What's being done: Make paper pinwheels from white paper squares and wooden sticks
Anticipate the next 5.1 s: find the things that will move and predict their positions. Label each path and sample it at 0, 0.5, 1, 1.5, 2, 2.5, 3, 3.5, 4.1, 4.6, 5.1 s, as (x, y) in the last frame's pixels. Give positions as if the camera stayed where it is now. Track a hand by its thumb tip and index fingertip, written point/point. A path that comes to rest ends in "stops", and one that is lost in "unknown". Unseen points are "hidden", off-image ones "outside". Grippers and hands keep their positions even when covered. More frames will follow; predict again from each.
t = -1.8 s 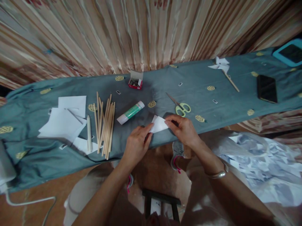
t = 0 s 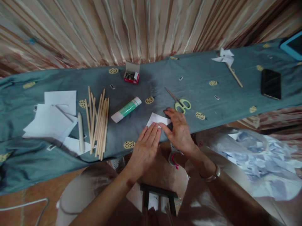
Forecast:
white paper square: (157, 121) (156, 123) (156, 123) (154, 125) (150, 122) (153, 126) (152, 132) (151, 131) (151, 129) stops
left hand: (156, 142)/(161, 130) (146, 149)/(152, 136) (143, 153)/(147, 140) (141, 152)/(145, 139) (147, 140)/(157, 128) (149, 139)/(152, 137) (148, 144)/(150, 140) (143, 138)/(144, 129) (153, 149)/(157, 134) stops
right hand: (161, 123)/(163, 112) (172, 120)/(170, 116) (177, 118)/(170, 114) (165, 123)/(166, 124) (160, 134)/(155, 132) (170, 138)/(158, 131) (163, 137)/(160, 139) (159, 129)/(158, 129) (159, 128)/(158, 126) (158, 128)/(158, 125) (157, 132)/(157, 122)

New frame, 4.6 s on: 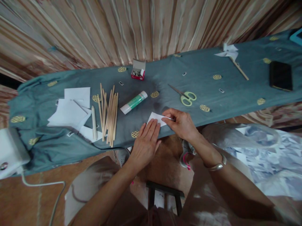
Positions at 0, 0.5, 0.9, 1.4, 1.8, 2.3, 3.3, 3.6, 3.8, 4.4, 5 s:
white paper square: (157, 119) (158, 119) (158, 121) (157, 122) (156, 122) (157, 125) (156, 118) (150, 110) (145, 104) (148, 99) (149, 101)
green-handled scissors: (184, 95) (184, 95) (184, 95) (184, 95) (184, 95) (184, 95) (181, 96) (176, 99) (177, 108) (175, 133) (174, 132)
left hand: (159, 140)/(160, 124) (158, 140)/(160, 125) (148, 142)/(151, 128) (141, 147)/(144, 132) (142, 146)/(143, 130) (151, 131)/(149, 135) (152, 122)/(147, 127) (144, 114)/(141, 120) (141, 109)/(137, 110) (144, 105)/(142, 105) (146, 106)/(143, 106)
right hand: (163, 119)/(163, 117) (162, 123)/(162, 113) (173, 119)/(171, 115) (179, 117)/(171, 115) (169, 123)/(168, 122) (172, 126)/(169, 126) (187, 100)/(184, 99) (179, 103)/(179, 97) (179, 113)/(174, 106) (181, 147)/(166, 134) (180, 145)/(165, 133)

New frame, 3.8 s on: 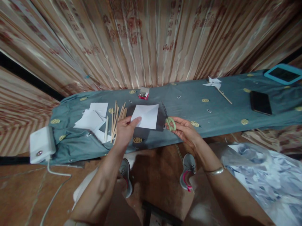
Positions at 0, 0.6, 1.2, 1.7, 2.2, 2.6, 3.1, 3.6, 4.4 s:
white paper square: (146, 116) (148, 113) (149, 114) (149, 114) (149, 114) (150, 115) (151, 116) (153, 117) (146, 113)
green-handled scissors: (169, 121) (164, 137) (164, 136) (164, 137) (164, 137) (164, 137) (164, 137) (165, 137) (169, 139)
left hand: (142, 118)/(140, 120) (145, 116)/(144, 116) (146, 117)/(144, 117) (146, 117)/(145, 118) (146, 118)/(145, 119) (147, 118)/(146, 119) (149, 120)/(148, 119) (150, 120)/(149, 120) (144, 117)/(142, 118)
right hand: (170, 124)/(168, 119) (168, 146)/(159, 139) (166, 144)/(159, 138) (165, 144)/(159, 139) (165, 145)/(160, 139) (165, 144)/(160, 139) (164, 144)/(160, 139) (164, 144)/(161, 139) (170, 146)/(165, 142)

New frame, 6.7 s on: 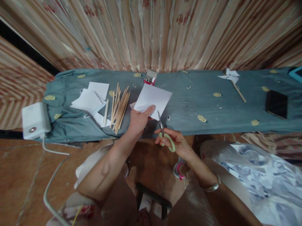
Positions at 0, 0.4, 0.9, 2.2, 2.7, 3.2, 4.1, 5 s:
white paper square: (153, 102) (154, 102) (154, 102) (158, 105) (159, 106) (159, 106) (151, 102) (175, 116)
green-handled scissors: (163, 131) (163, 131) (163, 130) (165, 129) (165, 130) (165, 130) (181, 124) (195, 106)
left hand: (157, 106)/(153, 105) (158, 106)/(154, 105) (156, 107)/(153, 106) (160, 112)/(156, 112) (160, 112)/(156, 113) (160, 113)/(156, 112) (153, 107)/(150, 107) (165, 122)/(163, 127)
right hand: (160, 140)/(155, 135) (159, 139)/(156, 134) (158, 139)/(157, 134) (159, 137)/(159, 133) (159, 138)/(160, 133) (158, 139)/(160, 133) (173, 129)/(173, 126) (181, 110)/(186, 107)

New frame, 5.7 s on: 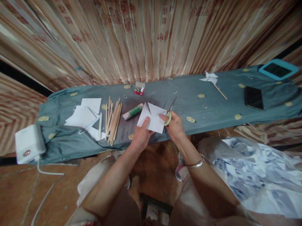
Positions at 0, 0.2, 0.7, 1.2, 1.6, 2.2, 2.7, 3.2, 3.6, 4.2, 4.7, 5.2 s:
white paper square: (152, 117) (144, 113) (140, 112) (141, 113) (141, 113) (141, 113) (144, 115) (144, 115) (145, 116) (146, 116) (145, 116) (139, 112)
green-handled scissors: (169, 112) (165, 117) (157, 137) (156, 137) (156, 137) (156, 137) (157, 137) (157, 137) (157, 137) (157, 137) (157, 137) (158, 139)
left hand: (150, 116)/(151, 114) (141, 112)/(142, 109) (136, 111)/(139, 111) (138, 112)/(141, 111) (138, 112)/(140, 110) (138, 113)/(140, 110) (140, 114)/(142, 112) (140, 114)/(143, 113) (141, 115)/(145, 115) (142, 116)/(145, 115) (142, 116)/(145, 115) (135, 112)/(138, 109)
right hand: (158, 114)/(163, 113) (160, 118)/(159, 119) (152, 144)/(151, 142) (151, 145)/(152, 143) (151, 146)/(152, 143) (151, 147)/(152, 142) (151, 146)/(153, 143) (151, 146)/(153, 143) (151, 146)/(153, 142) (151, 146)/(154, 142) (150, 145)/(154, 143) (153, 149)/(156, 147)

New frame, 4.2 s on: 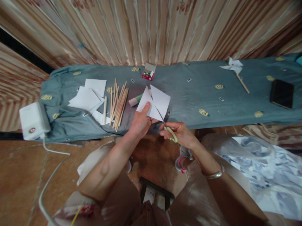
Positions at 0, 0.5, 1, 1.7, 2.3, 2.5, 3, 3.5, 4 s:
white paper square: (154, 103) (154, 103) (147, 97) (165, 112) (166, 99) (160, 100) (149, 95) (152, 95) (157, 97)
green-handled scissors: (166, 126) (166, 126) (167, 129) (194, 103) (186, 97) (179, 99) (169, 118) (168, 122) (170, 124)
left hand: (150, 102)/(153, 102) (150, 102)/(154, 101) (143, 97)/(146, 94) (162, 107)/(163, 107) (168, 104)/(167, 110) (162, 101)/(160, 100) (147, 97)/(149, 97) (150, 96)/(153, 96) (153, 101)/(157, 98)
right hand: (158, 135)/(161, 132) (158, 134)/(161, 133) (160, 139)/(163, 137) (182, 110)/(183, 106) (173, 101)/(178, 101) (167, 102)/(171, 102) (161, 123)/(161, 120) (160, 131)/(163, 130) (163, 131)/(165, 130)

